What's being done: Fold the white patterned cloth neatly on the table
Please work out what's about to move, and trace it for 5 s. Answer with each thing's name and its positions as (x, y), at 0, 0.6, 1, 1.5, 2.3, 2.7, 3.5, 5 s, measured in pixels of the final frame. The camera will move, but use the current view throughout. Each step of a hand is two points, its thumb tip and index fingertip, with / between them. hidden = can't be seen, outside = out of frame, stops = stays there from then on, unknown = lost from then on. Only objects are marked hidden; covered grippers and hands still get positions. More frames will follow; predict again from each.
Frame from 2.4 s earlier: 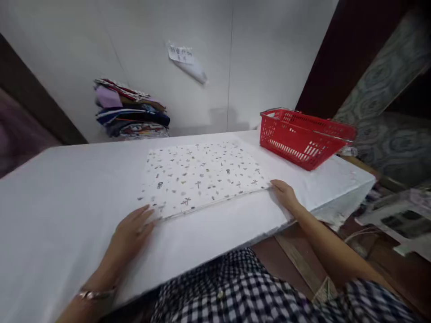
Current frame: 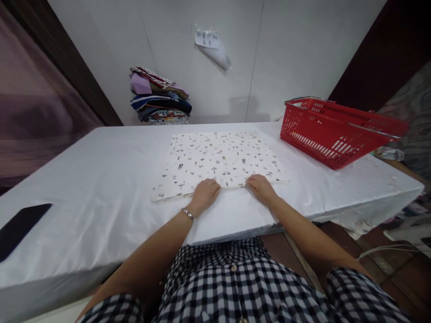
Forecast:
left hand: (219, 188)/(220, 191) (219, 188)/(220, 190) (219, 189)/(219, 191) (214, 193)/(214, 193) (160, 200)/(167, 197) (151, 202)/(160, 196) (182, 198)/(182, 186) (158, 191)/(153, 188)
right hand: (248, 184)/(245, 184) (248, 183)/(245, 184) (248, 184)/(245, 185) (249, 186)/(245, 185) (240, 189)/(236, 187) (240, 190)/(237, 187) (239, 188)/(234, 186) (279, 172)/(280, 171)

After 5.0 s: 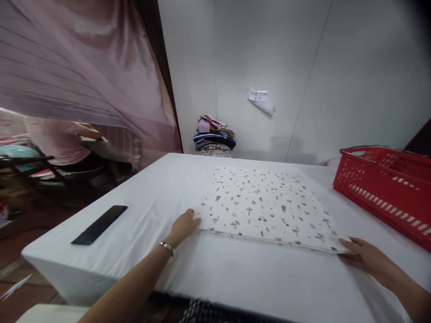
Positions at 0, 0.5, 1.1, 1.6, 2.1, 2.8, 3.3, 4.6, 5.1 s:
left hand: (197, 218)/(194, 213) (200, 208)/(194, 208) (198, 217)/(190, 209) (196, 220)/(188, 213) (195, 220)/(188, 213) (199, 218)/(194, 223) (198, 216)/(191, 214) (220, 207)/(215, 207) unknown
right hand: (338, 238)/(340, 235) (343, 242)/(345, 229) (348, 251)/(343, 246) (348, 249)/(348, 239) (346, 250)/(348, 239) (345, 249)/(349, 242) (345, 241)/(343, 244) (345, 246)/(345, 245) (344, 245)/(346, 240)

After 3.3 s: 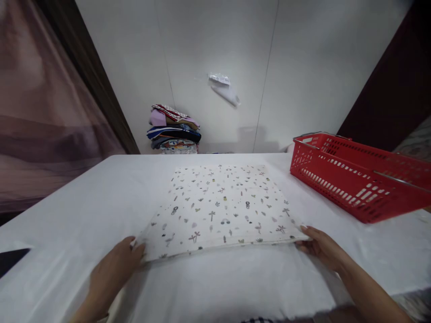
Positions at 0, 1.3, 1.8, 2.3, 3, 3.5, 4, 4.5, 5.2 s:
white patterned cloth: (223, 202) (228, 202) (224, 201) (225, 202) (228, 204) (231, 204) (251, 197) (256, 197) (258, 198)
left hand: (146, 239)/(138, 237) (175, 221)/(171, 221) unknown
right hand: (298, 228)/(296, 229) (298, 231)/(298, 229) (297, 231)/(299, 223) (299, 232)/(300, 224) (302, 233)/(301, 225) (301, 234)/(300, 223) (302, 232)/(302, 222) (303, 234)/(301, 221) (307, 235)/(304, 219)

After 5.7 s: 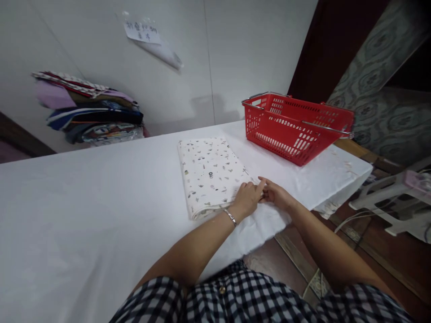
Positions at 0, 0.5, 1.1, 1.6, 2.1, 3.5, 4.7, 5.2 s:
white patterned cloth: (213, 172) (214, 171) (214, 173) (213, 173) (211, 177) (208, 186) (212, 188) (214, 190)
left hand: (259, 195)/(264, 181) (229, 205)/(233, 189) (197, 209)/(196, 199) (196, 209)/(191, 197) (185, 219)/(185, 216) (162, 236)/(169, 212) (179, 190)/(174, 184) (188, 174)/(183, 176)
right hand: (261, 187)/(257, 178) (259, 191)/(257, 181) (257, 187)/(254, 183) (256, 178)/(252, 171) (253, 194)/(252, 183) (228, 162)/(233, 159) (226, 156)/(234, 147) (223, 147)/(229, 144)

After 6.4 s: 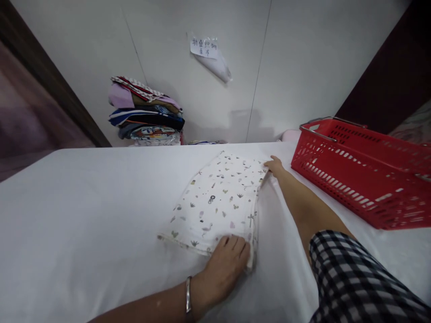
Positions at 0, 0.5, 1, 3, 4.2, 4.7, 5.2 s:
white patterned cloth: (221, 199) (214, 225) (220, 230) (200, 195) (200, 212) (202, 209) (205, 209)
left hand: (239, 261)/(248, 254) (156, 306)/(176, 302) (124, 314)/(134, 296) (136, 221)/(128, 227) (186, 252)/(188, 250) (183, 246)/(188, 236) (208, 245)/(210, 241)
right hand: (264, 164)/(271, 156) (292, 211)/(289, 195) (290, 223)/(294, 208) (263, 205)/(265, 196) (226, 239)/(219, 235) (229, 233)/(221, 225) (228, 231)/(224, 224)

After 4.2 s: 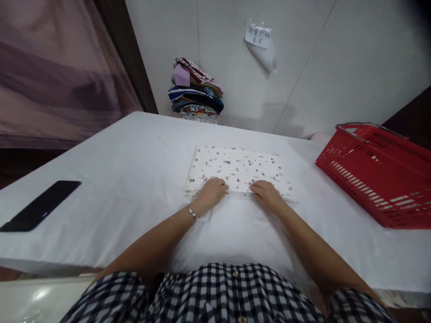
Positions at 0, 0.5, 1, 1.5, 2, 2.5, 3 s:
left hand: (227, 192)/(227, 192) (225, 188)/(227, 185) (241, 193)/(241, 192) (241, 193)/(242, 195) (237, 196)/(238, 196) (208, 195)/(211, 196) (204, 198)/(207, 196)
right hand: (254, 192)/(248, 190) (256, 190)/(250, 184) (255, 189)/(252, 185) (255, 197)/(248, 190) (255, 194)/(250, 190) (254, 197)/(249, 194) (236, 206)/(229, 192)

